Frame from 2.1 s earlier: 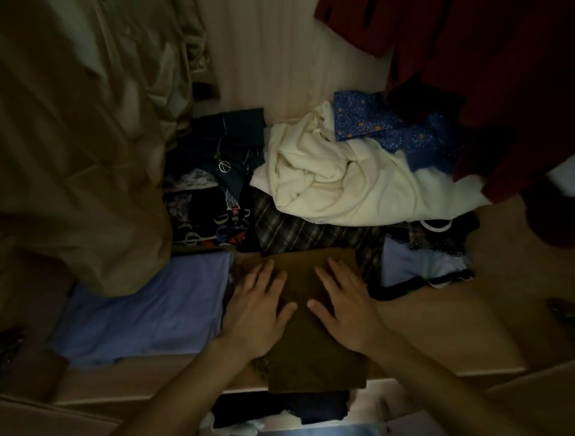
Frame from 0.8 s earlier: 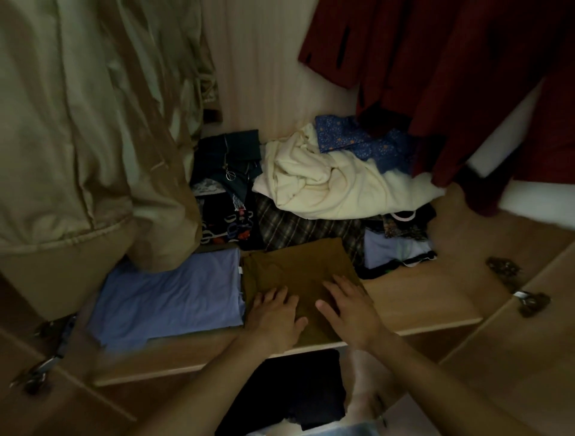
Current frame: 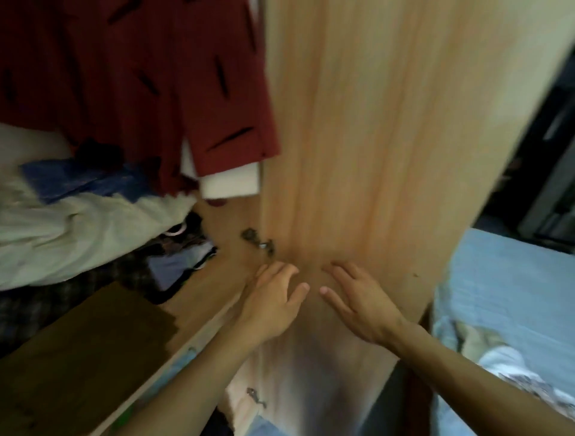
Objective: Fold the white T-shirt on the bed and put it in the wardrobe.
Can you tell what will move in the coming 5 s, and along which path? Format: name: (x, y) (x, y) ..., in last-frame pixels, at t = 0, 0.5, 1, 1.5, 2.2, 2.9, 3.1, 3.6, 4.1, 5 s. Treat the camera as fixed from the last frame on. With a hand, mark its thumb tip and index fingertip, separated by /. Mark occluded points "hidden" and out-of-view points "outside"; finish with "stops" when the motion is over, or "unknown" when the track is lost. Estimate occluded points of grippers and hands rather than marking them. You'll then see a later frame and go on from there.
white long-sleeved shirt with mandala print: (526, 379) (526, 379) (526, 379) (526, 379) (526, 379) (565, 425) (562, 424) outside outside outside
left hand: (306, 281)/(299, 270) outside/(570, 351) outside outside outside (547, 406)/(551, 406) (526, 391)/(527, 392) outside outside outside
right hand: (321, 285)/(324, 269) outside outside outside outside outside outside outside outside outside

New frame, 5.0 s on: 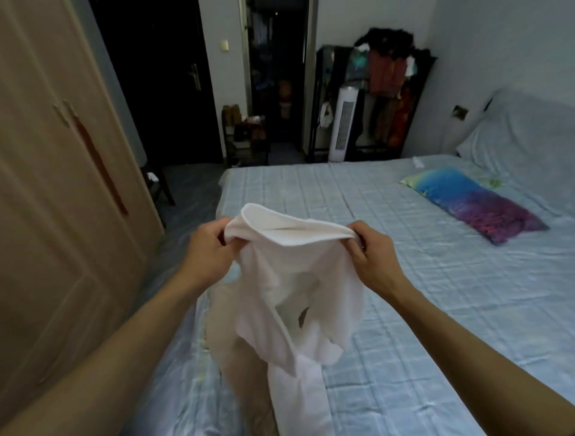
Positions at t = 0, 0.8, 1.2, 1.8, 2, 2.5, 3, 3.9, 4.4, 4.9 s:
white long-sleeved shirt with mandala print: (296, 306) (503, 374) outside (418, 329) (408, 321) (393, 326) (373, 346) (377, 348) (384, 345) (427, 314)
left hand: (246, 235)/(243, 238) (441, 251)/(442, 251) (485, 270)/(498, 268) (360, 254)/(358, 255) (356, 257)/(355, 259) (339, 262)/(337, 257) (349, 319)/(340, 316) (369, 351)/(366, 343) (381, 322)/(379, 321) (411, 285)/(418, 272)
right hand: (347, 237)/(344, 242) outside outside (433, 257)/(436, 261) (419, 258)/(422, 261) (398, 264)/(394, 258) (391, 330)/(389, 315) (405, 320)/(403, 311) (412, 336)/(417, 339) (448, 292)/(450, 291)

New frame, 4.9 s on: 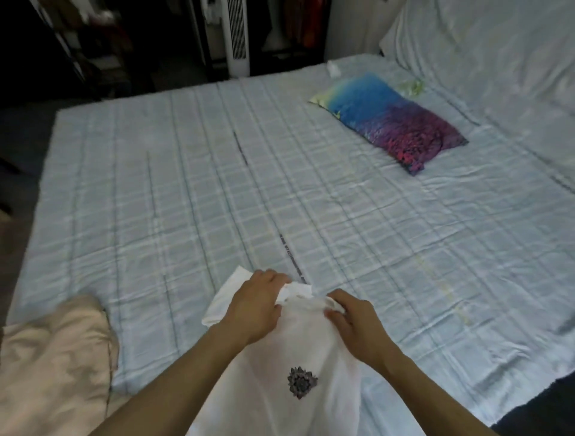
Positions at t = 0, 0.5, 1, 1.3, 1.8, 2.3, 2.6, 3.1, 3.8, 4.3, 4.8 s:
white long-sleeved shirt with mandala print: (287, 369) (389, 385) (389, 426) outside hidden hidden hidden (138, 318) (131, 370) hidden hidden
left hand: (280, 301)/(291, 276) (356, 305)/(375, 271) (340, 281)/(335, 243) (238, 269)/(233, 247) outside unknown
right hand: (327, 309)/(327, 314) (399, 262)/(395, 268) (491, 107)/(479, 115) (434, 65)/(426, 64) outside unknown

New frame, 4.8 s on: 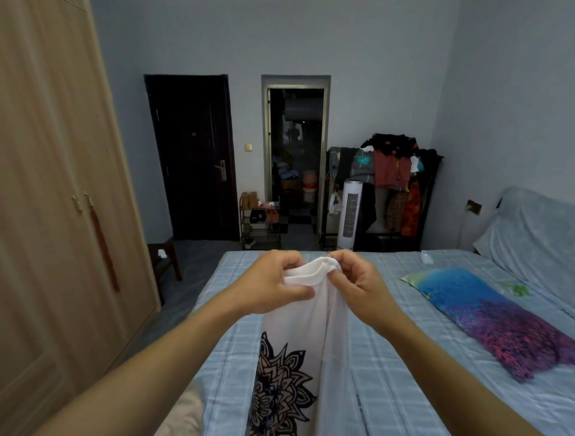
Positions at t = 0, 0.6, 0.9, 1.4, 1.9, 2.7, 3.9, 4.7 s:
white long-sleeved shirt with mandala print: (301, 364) (313, 377) (313, 375) (289, 378) (309, 349) (283, 379) (326, 298) outside
left hand: (314, 291)/(304, 283) (324, 288)/(318, 291) (315, 281)/(312, 281) (303, 280)/(295, 282) (279, 240)/(275, 243) (289, 277)/(281, 280) (291, 259)/(290, 257) outside
right hand: (326, 265)/(322, 268) (338, 340)/(336, 306) (358, 332)/(367, 324) (324, 366)/(328, 363) (369, 276)/(372, 275) (356, 377)/(358, 372) (384, 289)/(381, 288) outside

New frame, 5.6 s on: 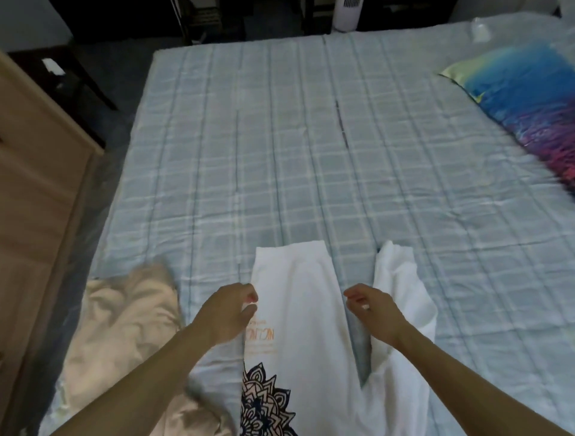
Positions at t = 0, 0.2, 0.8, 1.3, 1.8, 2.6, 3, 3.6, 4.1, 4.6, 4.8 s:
white long-sleeved shirt with mandala print: (314, 364) (314, 364) (303, 346) (299, 337) (297, 346) (301, 348) (295, 346) (305, 365) (343, 359) (363, 362) (391, 361)
left hand: (254, 305)/(256, 301) (265, 268)/(266, 264) (296, 285)/(304, 260) (264, 266)/(261, 259) (267, 269)/(257, 241) (290, 267)/(288, 247) (292, 270)/(288, 249) (360, 305)/(359, 292) (419, 285)/(400, 277) (465, 279)/(447, 268) (474, 285)/(479, 274)
right hand: (348, 303)/(345, 298) (335, 272)/(338, 261) (307, 277)/(305, 271) (302, 255)/(306, 258) (312, 262)/(317, 259) (305, 270)/(311, 246) (304, 271)/(312, 247) (423, 306)/(431, 292) (417, 287)/(420, 292) (447, 284)/(441, 273) (477, 289)/(511, 276)

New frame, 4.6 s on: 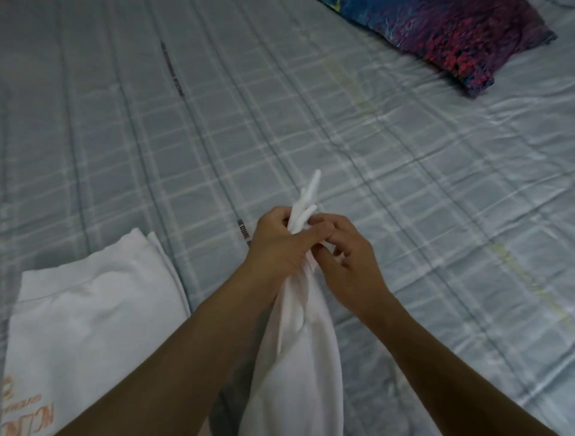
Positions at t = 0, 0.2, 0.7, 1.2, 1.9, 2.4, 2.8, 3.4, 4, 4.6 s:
white long-sleeved shirt with mandala print: (270, 382) (314, 368) (357, 386) (337, 407) (346, 400) (329, 374) (342, 380) outside outside outside
left hand: (332, 223)/(312, 216) (345, 228)/(349, 209) (394, 254)/(381, 228) (375, 297)/(368, 296) (408, 311)/(395, 296) (365, 279)/(355, 253) (413, 261)/(404, 236) (201, 194)/(185, 176) (65, 415)/(50, 369) outside
right hand: (316, 240)/(303, 227) (344, 233)/(390, 197) (426, 227)/(449, 211) (414, 279)/(429, 277) (445, 239)/(449, 247) (420, 250)/(448, 247) (416, 243)/(422, 240) (192, 199)/(167, 171) outside/(120, 385) (203, 413)/(202, 405)

